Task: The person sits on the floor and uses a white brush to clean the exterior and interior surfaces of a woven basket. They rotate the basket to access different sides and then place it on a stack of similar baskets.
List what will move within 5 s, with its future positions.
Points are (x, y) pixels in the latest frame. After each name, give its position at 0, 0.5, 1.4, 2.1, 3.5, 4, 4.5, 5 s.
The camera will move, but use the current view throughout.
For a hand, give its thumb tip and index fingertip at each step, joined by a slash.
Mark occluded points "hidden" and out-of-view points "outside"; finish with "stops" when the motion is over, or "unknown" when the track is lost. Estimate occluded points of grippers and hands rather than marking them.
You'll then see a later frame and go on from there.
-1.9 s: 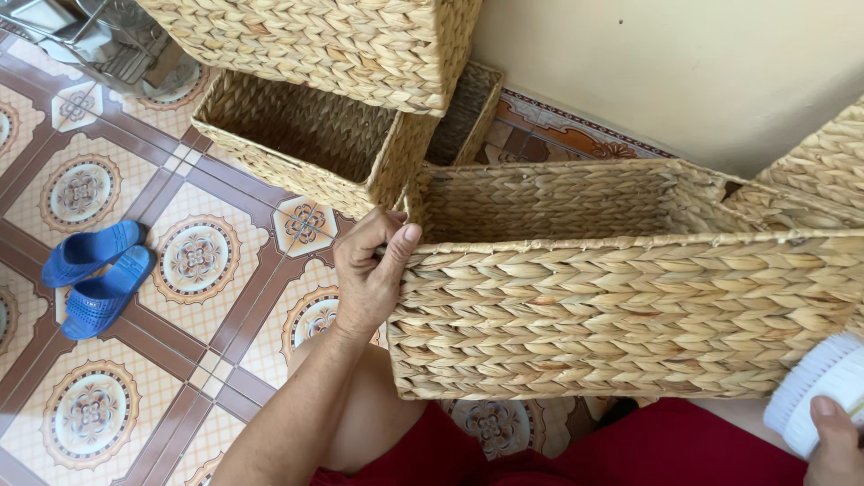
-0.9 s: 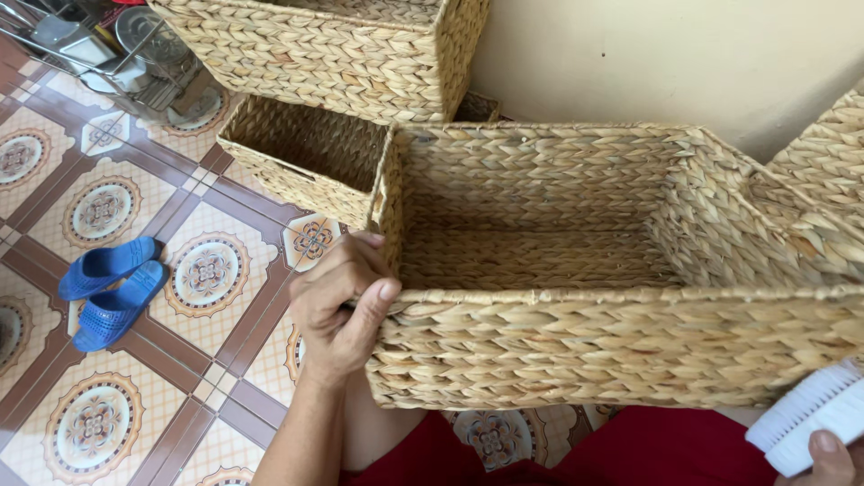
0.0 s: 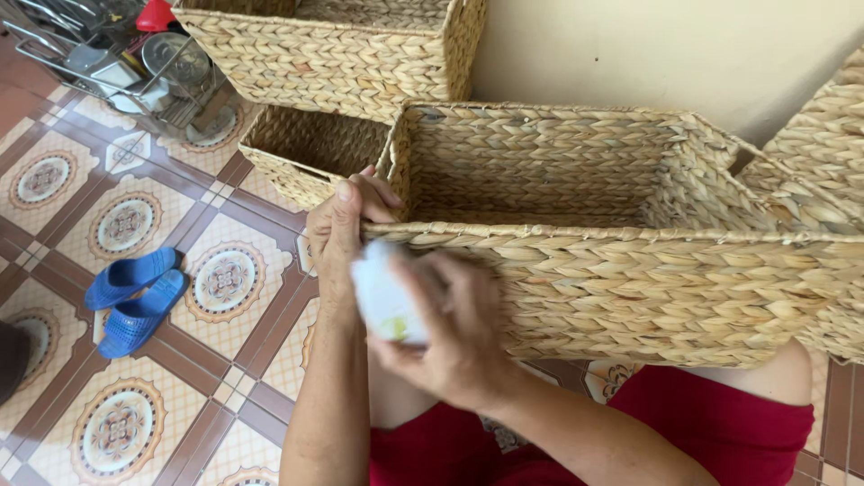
rectangular woven basket: (601, 243) (580, 239) (576, 244) (570, 240) (584, 242) stops
white scrub brush: (389, 294) (701, 277) (844, 293) (846, 296) (844, 296) (834, 290) stops
left hand: (343, 185)/(387, 223) (381, 199)/(400, 219) (375, 203)/(388, 228) stops
right hand: (366, 332)/(403, 266) (650, 293)/(777, 272) (796, 302)/outside (800, 302)/outside (798, 304)/outside (783, 294)/outside (778, 294)/outside (784, 296)/outside

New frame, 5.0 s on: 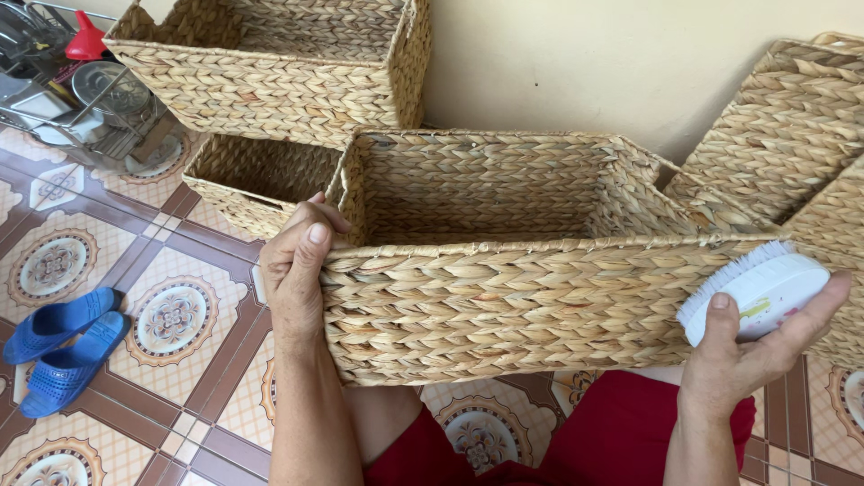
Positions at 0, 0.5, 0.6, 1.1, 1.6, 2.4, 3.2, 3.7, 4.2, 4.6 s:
white scrub brush: (753, 293) (748, 291) (742, 290) (657, 287) (503, 299) (569, 310) (513, 327) (722, 319) stops
right hand: (713, 295)/(839, 291) (706, 297)/(829, 291) (702, 299)/(824, 289) (615, 294)/(727, 275) (468, 325)/(535, 269) (532, 331)/(622, 286) (477, 358)/(543, 300) (681, 330)/(797, 308) stops

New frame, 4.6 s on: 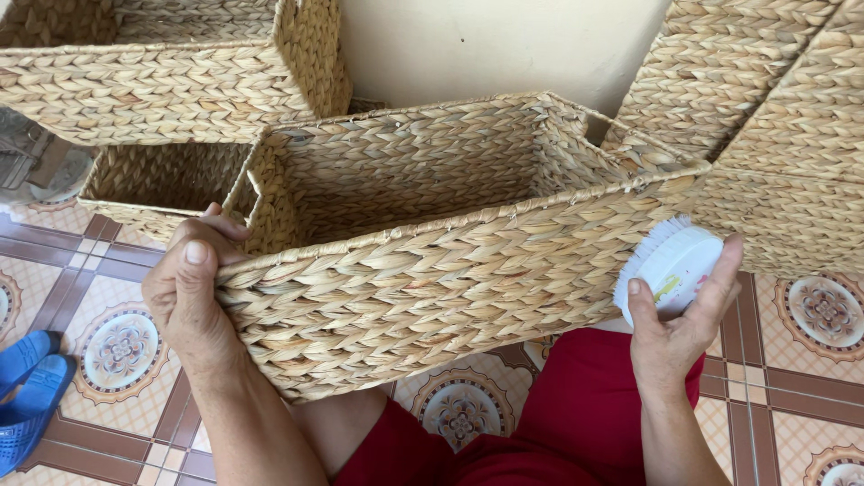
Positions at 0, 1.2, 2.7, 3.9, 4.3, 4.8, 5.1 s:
rectangular woven basket: (445, 243) (454, 239) (493, 205) (469, 214) (463, 202) (469, 201) (458, 206)
white scrub brush: (668, 269) (394, 343) (711, 220) (373, 265) (504, 228) (339, 263) (544, 182)
left hand: (201, 247)/(240, 271) (200, 226)/(241, 249) (291, 137)/(312, 161) (304, 161)/(298, 195) stops
right hand: (633, 282)/(737, 249) (380, 383)/(419, 316) (726, 211)/(733, 182) (367, 294)/(384, 226) (488, 256)/(518, 197) (349, 293)/(349, 218) (521, 202)/(559, 144)

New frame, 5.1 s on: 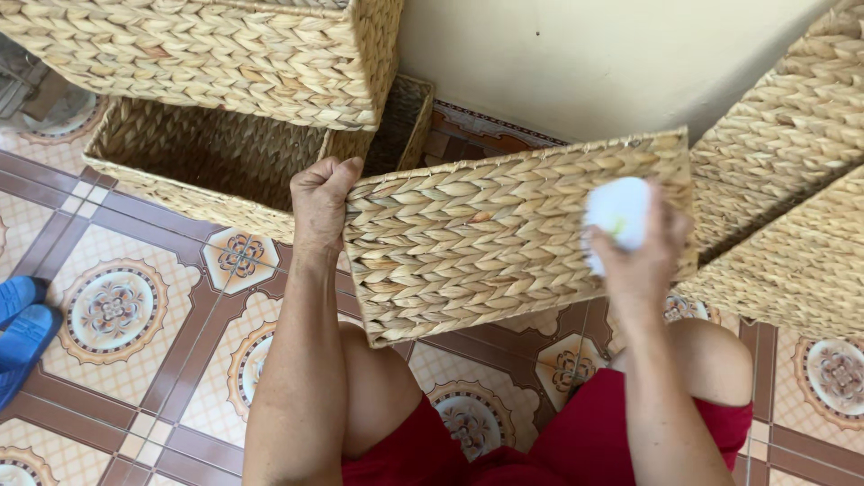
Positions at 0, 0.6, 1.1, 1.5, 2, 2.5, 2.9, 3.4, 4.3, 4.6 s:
white scrub brush: (617, 221) (601, 184) (699, 204) stops
right hand: (586, 237)/(644, 183) (573, 210)/(637, 149) (688, 199)/(744, 168) (686, 197)/(747, 164) stops

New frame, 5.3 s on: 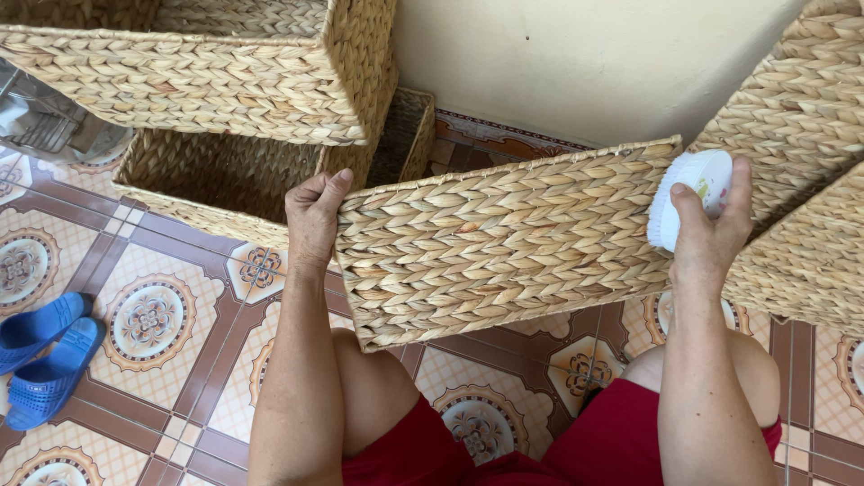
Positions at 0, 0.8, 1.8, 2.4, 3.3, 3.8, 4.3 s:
rectangular woven basket: (509, 242) (521, 238) (508, 245) (503, 246) (498, 236) (521, 240) (528, 239)
white scrub brush: (690, 197) (687, 194) (569, 241) (573, 211) (686, 235) (698, 231) (700, 227)
left hand: (346, 173)/(338, 206) (377, 167)/(372, 165) (466, 188)/(425, 199) (459, 185)/(421, 195) (457, 179)/(419, 187) (465, 180)/(432, 200) (461, 179)/(435, 193)
right hand: (679, 191)/(738, 157) (675, 192)/(734, 155) (548, 266)/(602, 207) (559, 235)/(606, 174) (677, 233)/(734, 200) (687, 228)/(739, 196) (690, 224)/(706, 208)

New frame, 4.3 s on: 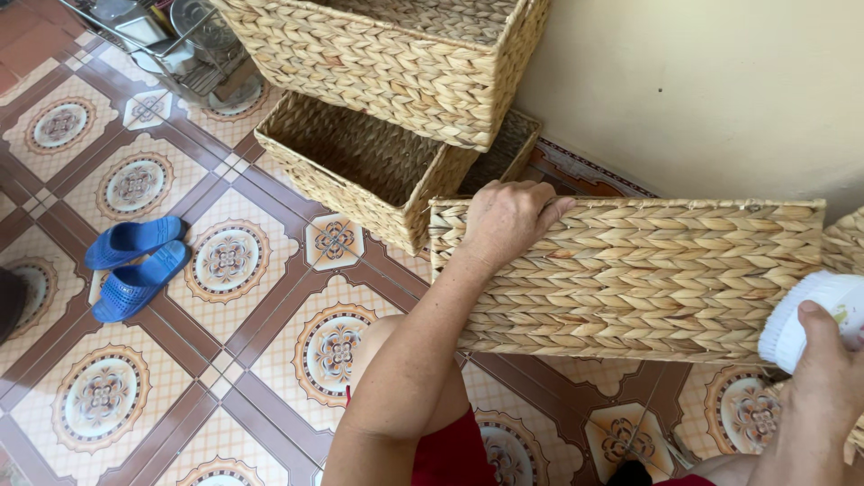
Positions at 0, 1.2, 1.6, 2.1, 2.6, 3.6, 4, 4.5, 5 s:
rectangular woven basket: (628, 278) (627, 278) (630, 280) (623, 279) (615, 279) (608, 279) (611, 279) (594, 284) (604, 274)
white scrub brush: (815, 319) (810, 314) (804, 318) (815, 314) (799, 310) (678, 276) (560, 280) (808, 295) (706, 301)
left hand: (575, 203)/(541, 211) (571, 201)/(540, 210) (566, 207)/(534, 212) (561, 206)/(531, 214) (557, 206)/(538, 210) (549, 206)/(531, 209) stops
right hand: (805, 312)/(828, 300) (803, 309)/(815, 297) (807, 308)/(812, 296) (796, 313)/(839, 296) (766, 311)/outside (642, 287)/(727, 251) (535, 302)/(601, 248) (752, 294)/outside (667, 319)/(754, 285)

